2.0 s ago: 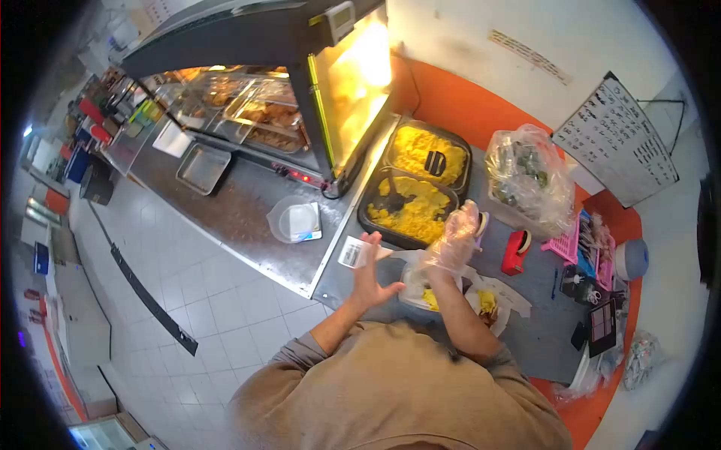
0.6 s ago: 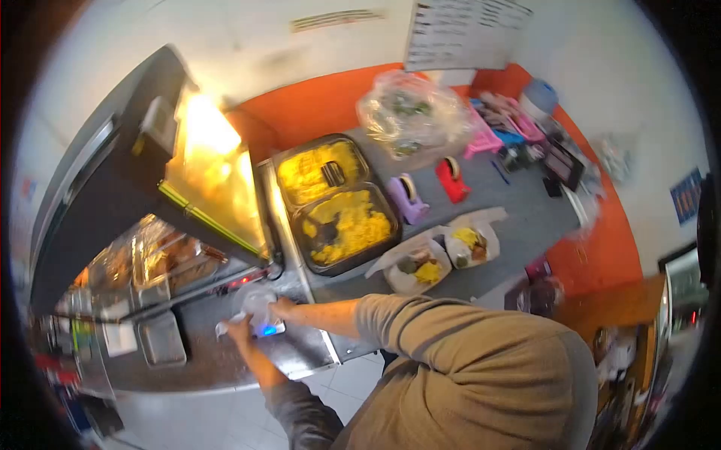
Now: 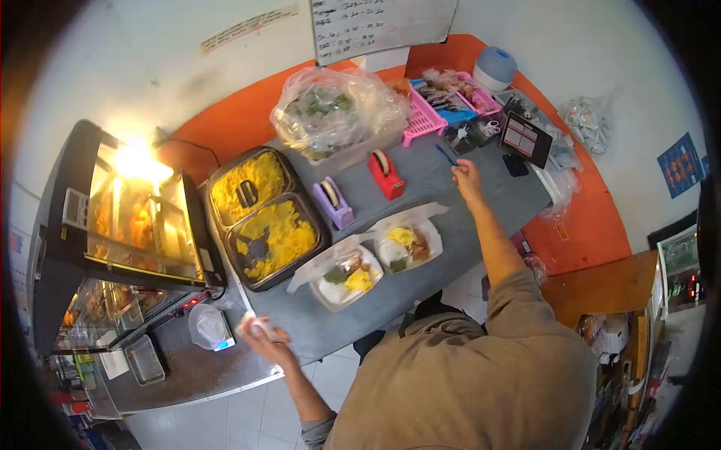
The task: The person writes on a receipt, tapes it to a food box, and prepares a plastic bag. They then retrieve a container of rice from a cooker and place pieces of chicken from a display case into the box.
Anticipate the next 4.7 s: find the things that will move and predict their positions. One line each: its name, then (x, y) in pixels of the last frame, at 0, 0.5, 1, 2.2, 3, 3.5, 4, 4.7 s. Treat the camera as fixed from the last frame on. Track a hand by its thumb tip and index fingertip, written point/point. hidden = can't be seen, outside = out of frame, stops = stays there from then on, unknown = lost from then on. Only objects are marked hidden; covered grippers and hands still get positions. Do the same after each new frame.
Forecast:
white paper receipt: (259, 330) (466, 240) (452, 224) (489, 216) (467, 217) stops
blue pen: (447, 156) (445, 161) (515, 200) (497, 218) (496, 214) (484, 228) stops
left hand: (253, 327)/(248, 318) (470, 243)/(446, 228) (477, 232)/(471, 228) (484, 232)/(480, 235) (473, 231)/(463, 217) stops
right hand: (455, 163)/(453, 166) (446, 172)/(443, 169) (517, 191)/(506, 196) (493, 220)/(494, 214) (493, 210)/(484, 212) (481, 220)/(475, 222) stops

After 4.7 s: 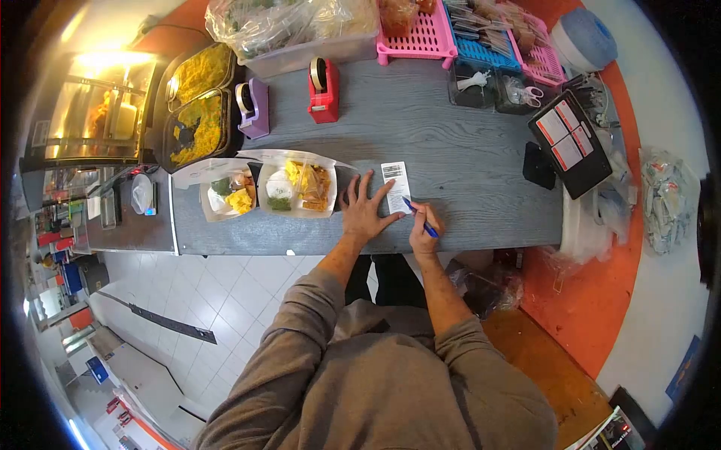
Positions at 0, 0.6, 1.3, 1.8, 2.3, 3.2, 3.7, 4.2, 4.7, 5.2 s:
white paper receipt: (397, 187) (395, 184) (406, 157) stops
blue pen: (421, 218) (399, 202) (407, 166) stops
orange Mang Katsu food box: (297, 187) (297, 187) (307, 183) (338, 188) (338, 194) (340, 205) (335, 202) (301, 201) (307, 184) (312, 184)
left hand: (401, 218)/(391, 183) (399, 219)/(388, 182) (274, 206)/(282, 197) (313, 196)/(297, 182) (290, 196)/(295, 193) (323, 235)/(338, 200) (329, 235)/(340, 208) (299, 232)/(299, 206) (307, 216)/(308, 186) (310, 216)/(313, 187)
right hand: (421, 208)/(414, 206) (405, 203)/(398, 190) (341, 199)/(313, 180) (363, 188)/(373, 175) (368, 176)/(375, 171) (366, 229)/(350, 200) (361, 219)/(356, 208) (314, 97)/(323, 102) (336, 131)/(337, 139) (330, 200)/(345, 201)

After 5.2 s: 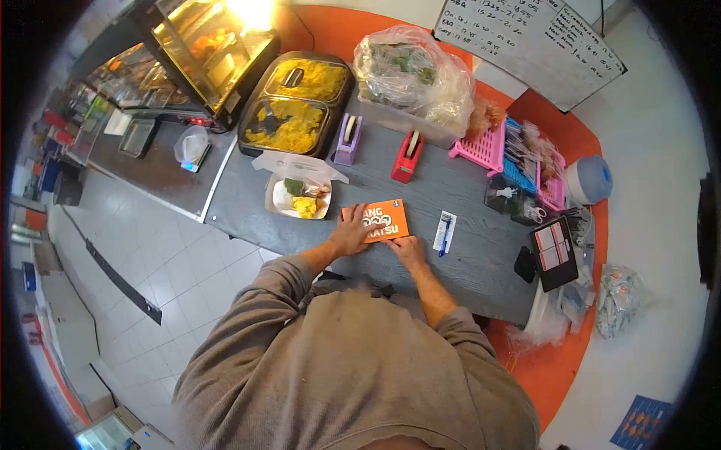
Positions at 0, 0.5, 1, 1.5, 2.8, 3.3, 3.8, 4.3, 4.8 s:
orange Mang Katsu food box: (375, 222) (392, 214) (375, 209) stops
orange Mang Katsu food box: (299, 195) (299, 195) (298, 197) (299, 198) (296, 206) (296, 208) (292, 197) (310, 201) (387, 209)
left hand: (368, 245)/(383, 225) (384, 212)/(369, 198) (284, 197)/(277, 190) (264, 188)/(270, 188) (283, 231)/(294, 211) (284, 230)/(290, 211) (282, 221)/(287, 198) (295, 214)/(303, 193) (382, 210)/(387, 201)
right hand: (386, 239)/(394, 244) (415, 251)/(418, 255) (328, 197)/(331, 190) (329, 194)/(333, 192) (316, 194)/(319, 190) (347, 158)/(350, 155) (294, 207)/(298, 217) (322, 203)/(332, 203) (397, 213)/(398, 213)

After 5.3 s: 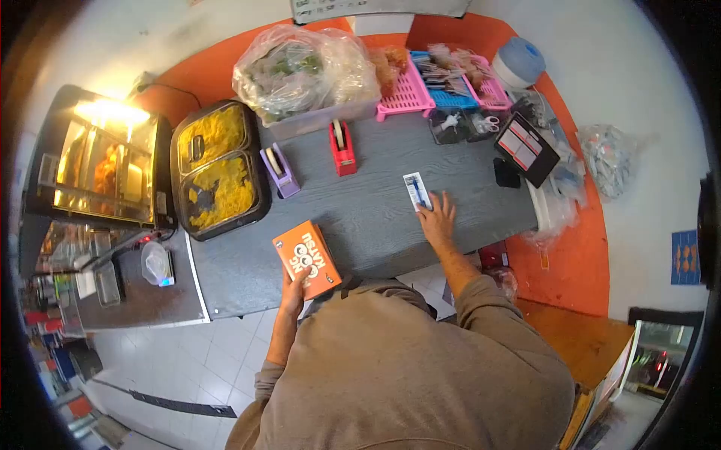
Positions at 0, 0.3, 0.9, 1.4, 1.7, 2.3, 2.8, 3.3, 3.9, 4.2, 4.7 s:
white paper receipt: (417, 190) (345, 204) (311, 246) (311, 247) (311, 247) (315, 246) (309, 249) (307, 250) (311, 247) (317, 250) (323, 227)
orange Mang Katsu food box: (311, 263) (322, 253) hidden hidden hidden hidden hidden hidden hidden (311, 256) (318, 244)
orange Mang Katsu food box: (306, 259) (322, 246) (323, 246) (323, 247) (324, 247) (323, 247) (324, 248) (324, 248) (327, 249) (330, 251) (316, 235)
left hand: (308, 270)/(298, 257) (320, 256)/(300, 242) (318, 267)/(305, 247) (316, 268)/(304, 246) (316, 268)/(304, 247) (318, 268)/(303, 248) (317, 270)/(303, 248) (318, 274)/(304, 249) (319, 277)/(306, 247) (314, 263)/(287, 239) (321, 226)/(328, 208)
right hand: (420, 214)/(422, 206) (345, 222)/(343, 217) (278, 178)/(279, 182) (299, 186)/(305, 183) (314, 185)/(322, 185) (319, 230)/(334, 229) (291, 167)/(296, 173) (318, 175)/(320, 176) (332, 272)/(351, 279) (339, 280)/(356, 255) (389, 210)/(385, 212)

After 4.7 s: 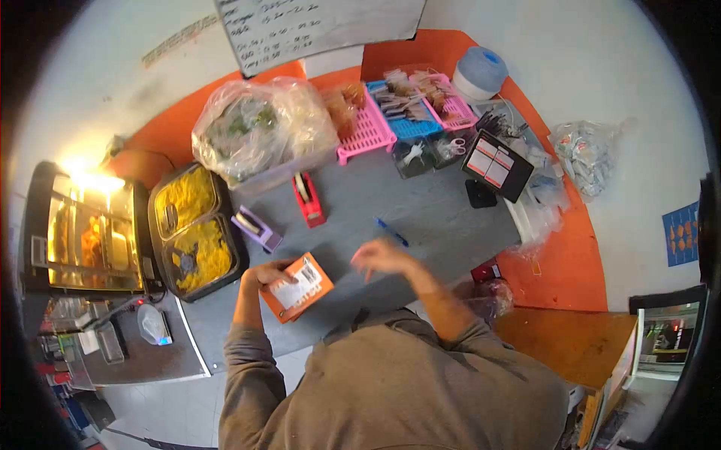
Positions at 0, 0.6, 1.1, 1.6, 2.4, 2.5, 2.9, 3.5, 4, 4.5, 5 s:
small clear plastic packet: hidden (422, 151) (412, 168) (317, 258) hidden hidden hidden hidden hidden hidden hidden
blue plastic lid: hidden hidden hidden hidden (444, 404) (444, 404) (444, 404) (444, 404) (449, 401) (451, 396) (460, 395)
clear jar with pink lid: hidden hidden hidden hidden hidden hidden hidden hidden (468, 430) (468, 430) (486, 399)
clear pouch with red trim: hidden hidden hidden hidden hidden hidden hidden (460, 443) (452, 430) (454, 420) (460, 432)
left hand: (295, 284)/(302, 263) (352, 249)/(340, 239) (393, 239)/(388, 224) (291, 279)/(294, 269) (304, 284)/(301, 274) (298, 287)/(296, 271) (410, 368)/(417, 348) (469, 439)/(480, 433) stops
right hand: (358, 261)/(355, 263) (426, 144)/(421, 143) (416, 200)/(412, 199) (320, 263)/(320, 251) (303, 285)/(304, 267) (328, 318)/(334, 302) (360, 408)/(361, 405) (427, 406)/(426, 400) (445, 399)/(434, 401) (444, 394)/(437, 397) (506, 391)/(505, 394)

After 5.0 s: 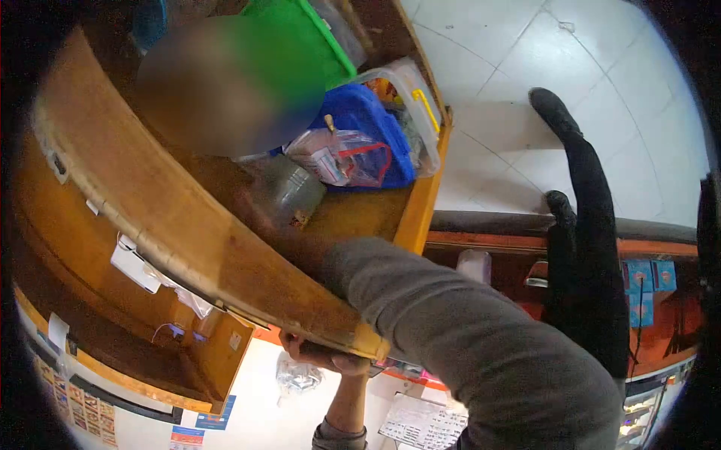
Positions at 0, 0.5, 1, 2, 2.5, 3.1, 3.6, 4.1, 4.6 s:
blue plastic lid: (351, 133) (351, 133) (351, 133) (321, 150) (339, 153) (281, 207) (283, 160) stops
clear jar with pink lid: (282, 197) (264, 183) (233, 52) (249, 62) stops
clear pouch with red trim: (341, 157) (341, 157) (341, 157) (312, 180) (317, 179) (309, 182) (303, 183) hidden hidden
plastic bag of dark green packets: hidden hidden hidden (381, 142) (381, 142) (381, 142) (370, 135) (354, 133) (331, 133)
left hand: (338, 361)/(297, 333) (344, 357)/(300, 333) (339, 356)/(303, 329) (341, 349)/(306, 326) (341, 352)/(302, 326) (332, 354)/(295, 327) (334, 355)/(314, 337) stops
right hand: (249, 219)/(240, 198) (220, 209)/(225, 200) (240, 65)/(261, 52) (357, 192)/(365, 159) (350, 184)/(353, 162) (290, 226)/(294, 214) (322, 186)/(334, 157) (348, 166)/(356, 139) (349, 140)/(352, 127)

